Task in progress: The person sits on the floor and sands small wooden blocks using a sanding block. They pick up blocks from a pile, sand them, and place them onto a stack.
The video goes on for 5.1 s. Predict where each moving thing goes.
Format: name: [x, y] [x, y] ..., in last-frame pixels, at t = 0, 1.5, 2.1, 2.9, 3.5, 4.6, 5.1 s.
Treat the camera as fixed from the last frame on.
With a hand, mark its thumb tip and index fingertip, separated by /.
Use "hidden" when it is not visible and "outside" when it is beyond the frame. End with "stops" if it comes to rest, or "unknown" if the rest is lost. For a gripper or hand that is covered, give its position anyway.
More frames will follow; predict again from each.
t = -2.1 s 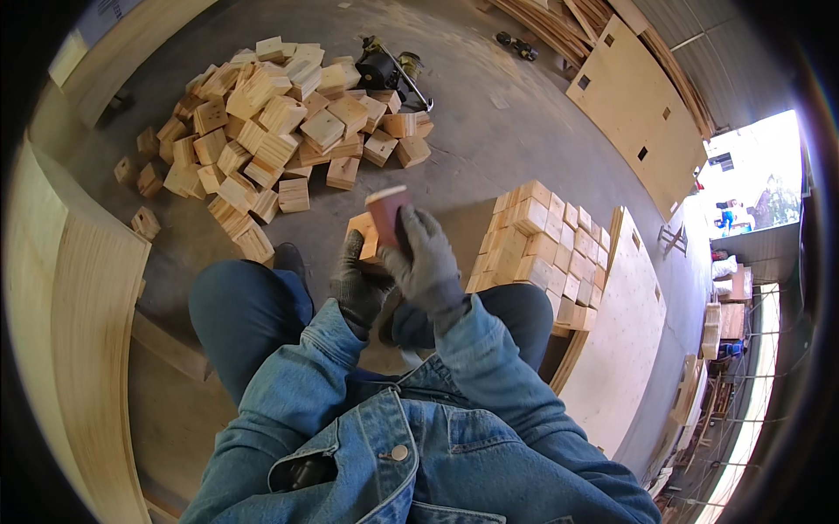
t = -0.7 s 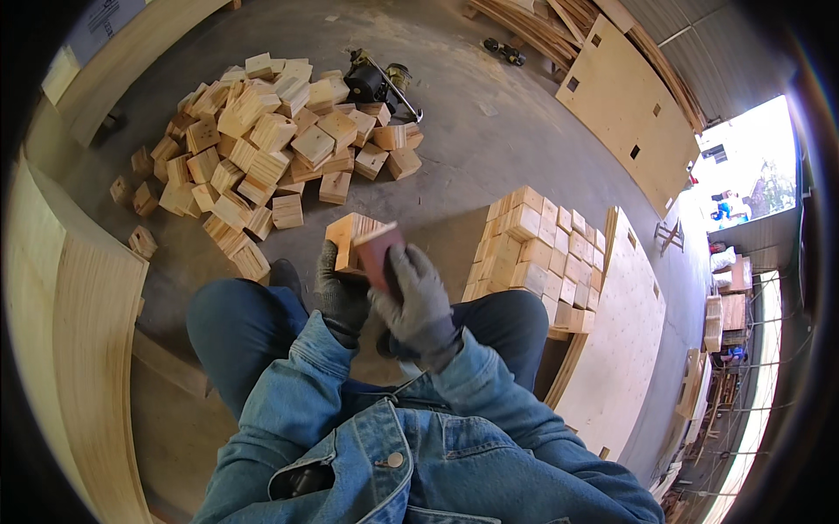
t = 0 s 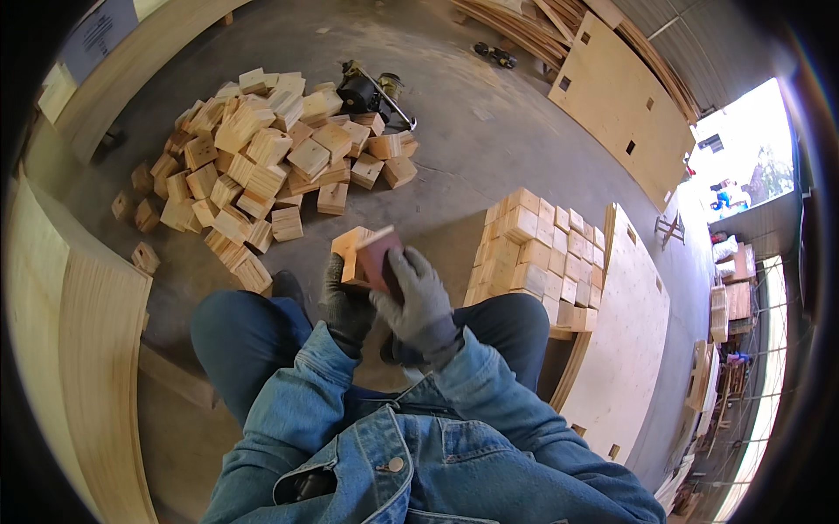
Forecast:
light layered wooden block: [354, 254] [361, 251] [359, 252] [363, 253] [363, 241] [350, 244] [340, 237]
reddish-brown sanding block: [381, 263] [367, 282] [373, 282] [444, 268] [399, 286] [395, 283] [446, 265]
left hand: [330, 256]/[363, 242] [334, 259]/[368, 245] [333, 257]/[368, 245] [329, 253]/[362, 241] [341, 251]/[377, 242] [331, 250]/[363, 247] [307, 250]/[343, 240]
right hand: [379, 294]/[398, 249] [370, 313]/[383, 264] [373, 314]/[390, 265] [444, 271]/[452, 252] [432, 296]/[404, 257] [430, 287]/[396, 261] [477, 267]/[440, 253]

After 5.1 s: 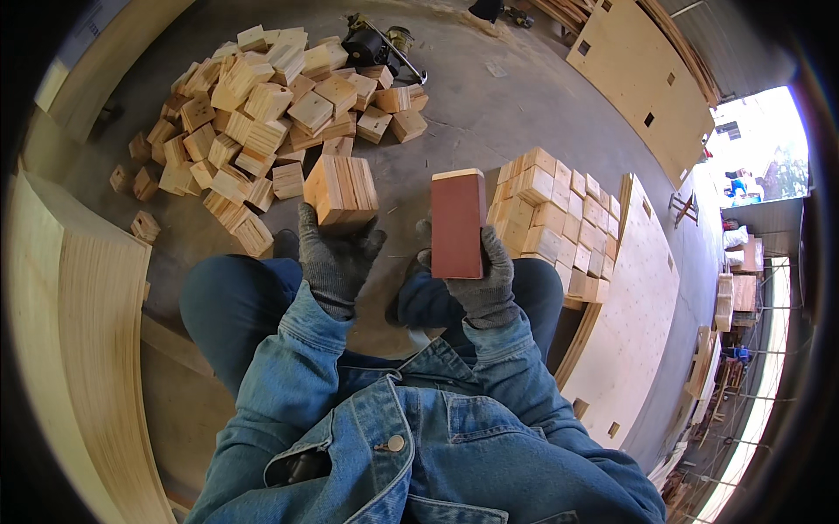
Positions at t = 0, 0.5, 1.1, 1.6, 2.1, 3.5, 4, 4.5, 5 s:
light layered wooden block: [341, 193] [310, 188] [334, 189] [395, 234] [381, 223] [386, 232] [387, 230] [380, 230] [380, 229]
reddish-brown sanding block: [458, 224] [444, 229] [448, 231] [456, 223] [436, 234] [412, 185] [410, 182] [402, 176] [409, 180]
left hand: [305, 208]/[345, 195] [276, 208]/[314, 189] [293, 206]/[336, 189] [372, 237]/[381, 208] [341, 207]/[380, 198] [354, 217]/[386, 213] [355, 216]/[384, 211] stops
right hand: [491, 228]/[451, 212] [477, 232]/[443, 220] [480, 232]/[445, 222] [485, 225]/[453, 216] [455, 236]/[437, 220] [409, 212]/[427, 177] [405, 204]/[423, 172] [399, 197]/[417, 168] [406, 202]/[425, 172]

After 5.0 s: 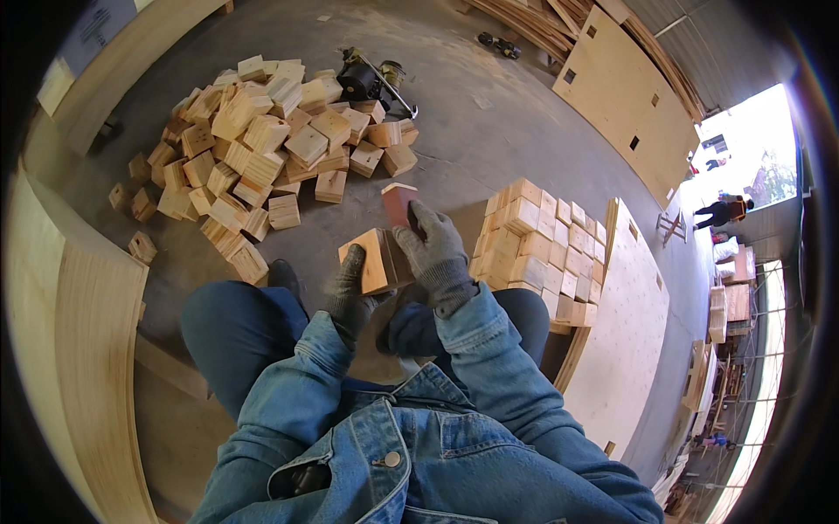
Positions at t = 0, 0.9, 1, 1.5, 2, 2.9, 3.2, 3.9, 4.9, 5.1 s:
reddish-brown sanding block: [401, 215] [401, 235] [414, 210] [405, 215] [400, 216] [384, 261] [396, 241] [394, 277] [434, 256] [441, 263]
left hand: [350, 250]/[373, 243] [346, 247]/[377, 243] [351, 248]/[382, 246] [355, 249]/[386, 247] [355, 250]/[386, 247] [341, 247]/[370, 238] [345, 246]/[374, 239] [339, 243]/[372, 237] [364, 267]/[377, 246] [351, 258]/[367, 239]
right hand: [398, 236]/[416, 208] [399, 259]/[418, 226] [407, 235]/[424, 207] [401, 240]/[419, 209] [397, 242]/[415, 208] [385, 290]/[398, 248] [390, 264]/[407, 225] [391, 306]/[408, 264] [456, 253]/[438, 247] [462, 266]/[437, 252]

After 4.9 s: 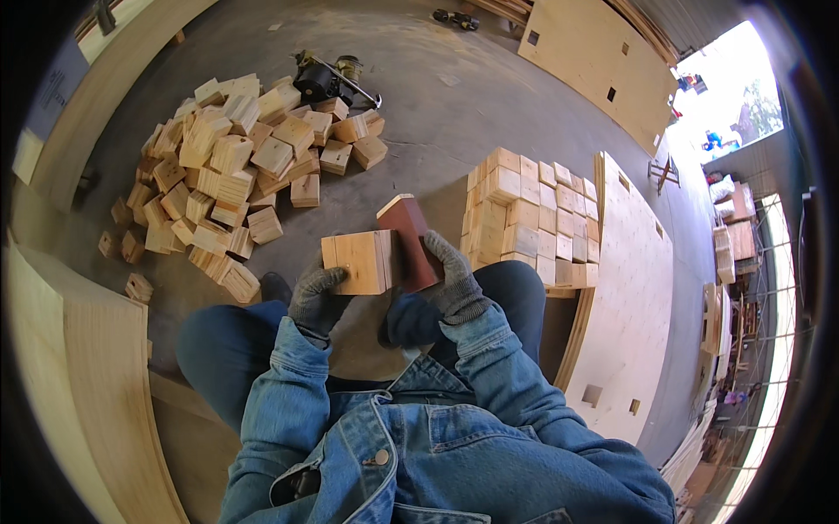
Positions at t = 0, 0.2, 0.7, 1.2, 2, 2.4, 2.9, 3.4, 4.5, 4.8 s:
light layered wooden block: [358, 262] [355, 258] [335, 252] [333, 249] [330, 253] [337, 253] [336, 251] [347, 255] [353, 254] [337, 254]
reddish-brown sanding block: [409, 242] [413, 249] [390, 262] [391, 256] [355, 222] [378, 223] [362, 235] [390, 234] [415, 223] [369, 254]
left hand: [335, 268]/[348, 243] [321, 261]/[337, 239] [294, 247]/[335, 230] [299, 246]/[331, 231] [307, 247]/[340, 231] [301, 248]/[331, 236] [307, 244]/[342, 229] [319, 246]/[345, 234] [314, 245]/[351, 232] [306, 246]/[343, 230]
right hand: [430, 236]/[412, 232] [435, 248]/[408, 238] [402, 262]/[390, 242] [388, 267]/[400, 233] [350, 252]/[367, 207] [372, 258]/[392, 212] [365, 269]/[374, 222] [393, 252]/[402, 214] [410, 232]/[423, 204] [373, 276]/[385, 235]

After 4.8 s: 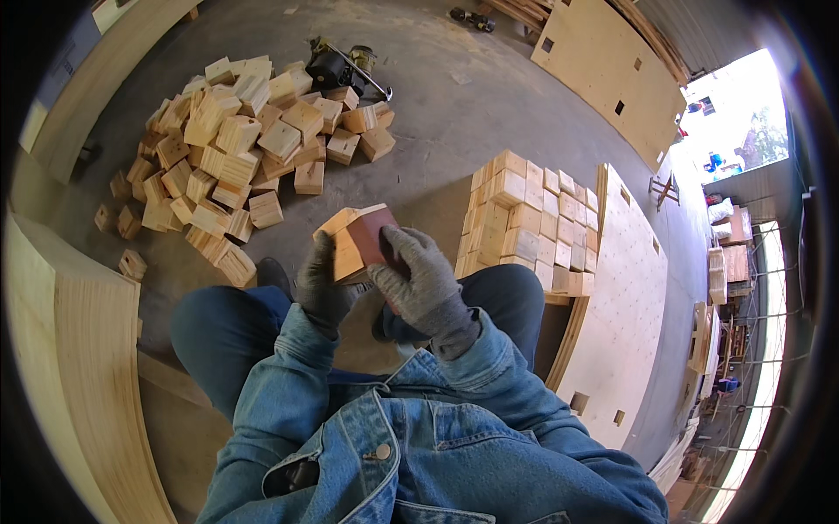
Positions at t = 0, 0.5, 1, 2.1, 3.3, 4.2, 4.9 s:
light layered wooden block: [343, 244] [361, 252] [357, 249] [356, 251] [353, 252] [338, 243] [337, 245]
reddish-brown sanding block: [378, 246] [376, 202] [379, 205] [386, 208] [380, 233] [376, 270] [369, 253]
left hand: [313, 233]/[351, 220] [339, 241]/[364, 234] [335, 238]/[360, 230] [327, 239]/[355, 228] [333, 241]/[358, 231] [321, 236]/[348, 225] [323, 238]/[349, 229]
right hand: [380, 269]/[395, 229] [375, 219]/[390, 197] [382, 221]/[395, 199] [385, 227]/[399, 201] [381, 245]/[395, 214] [376, 279]/[390, 240] [372, 260]/[384, 227]

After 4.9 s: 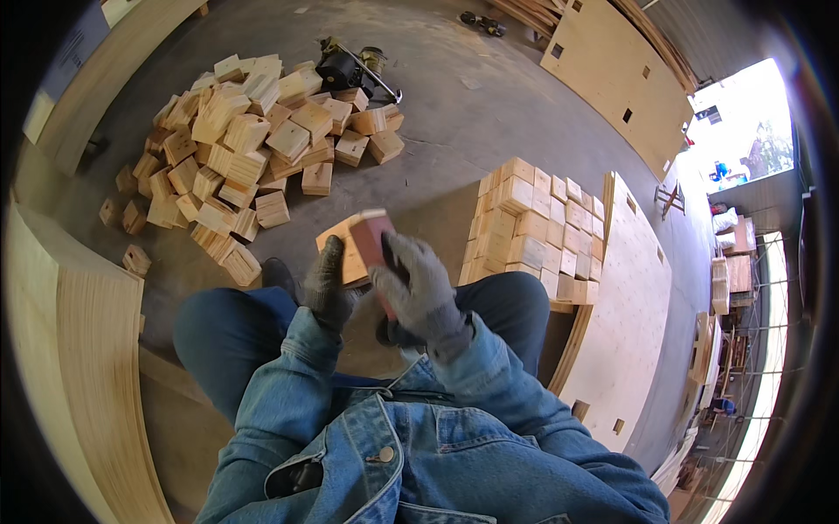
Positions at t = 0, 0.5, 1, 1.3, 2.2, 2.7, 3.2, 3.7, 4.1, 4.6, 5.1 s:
light layered wooden block: [345, 249] [344, 245] [340, 244] [363, 255] [372, 270] [369, 256] [336, 250] [349, 247] [346, 240] [342, 240] [350, 245]
reddish-brown sanding block: [378, 258] [381, 281] [376, 276] [385, 205] [426, 218] [416, 257] [406, 264] [412, 262] [410, 263] [413, 259] [403, 260]
left hand: [331, 241]/[357, 232] [323, 238]/[353, 227] [321, 240]/[349, 229] [336, 246]/[367, 236] [342, 251]/[369, 240] [347, 263]/[356, 235] [291, 238]/[316, 222] [296, 239]/[335, 226] [308, 238]/[335, 221] [310, 234]/[336, 226] [333, 237]/[346, 236]
right hand: [381, 266]/[393, 232] [382, 293]/[397, 255] [378, 294]/[393, 253] [386, 228]/[405, 198] [431, 214]/[428, 205] [438, 248]/[414, 246] [431, 256]/[399, 250] [430, 259]/[406, 247] [423, 260]/[405, 248] [421, 257]/[418, 241] [407, 257]/[411, 237]

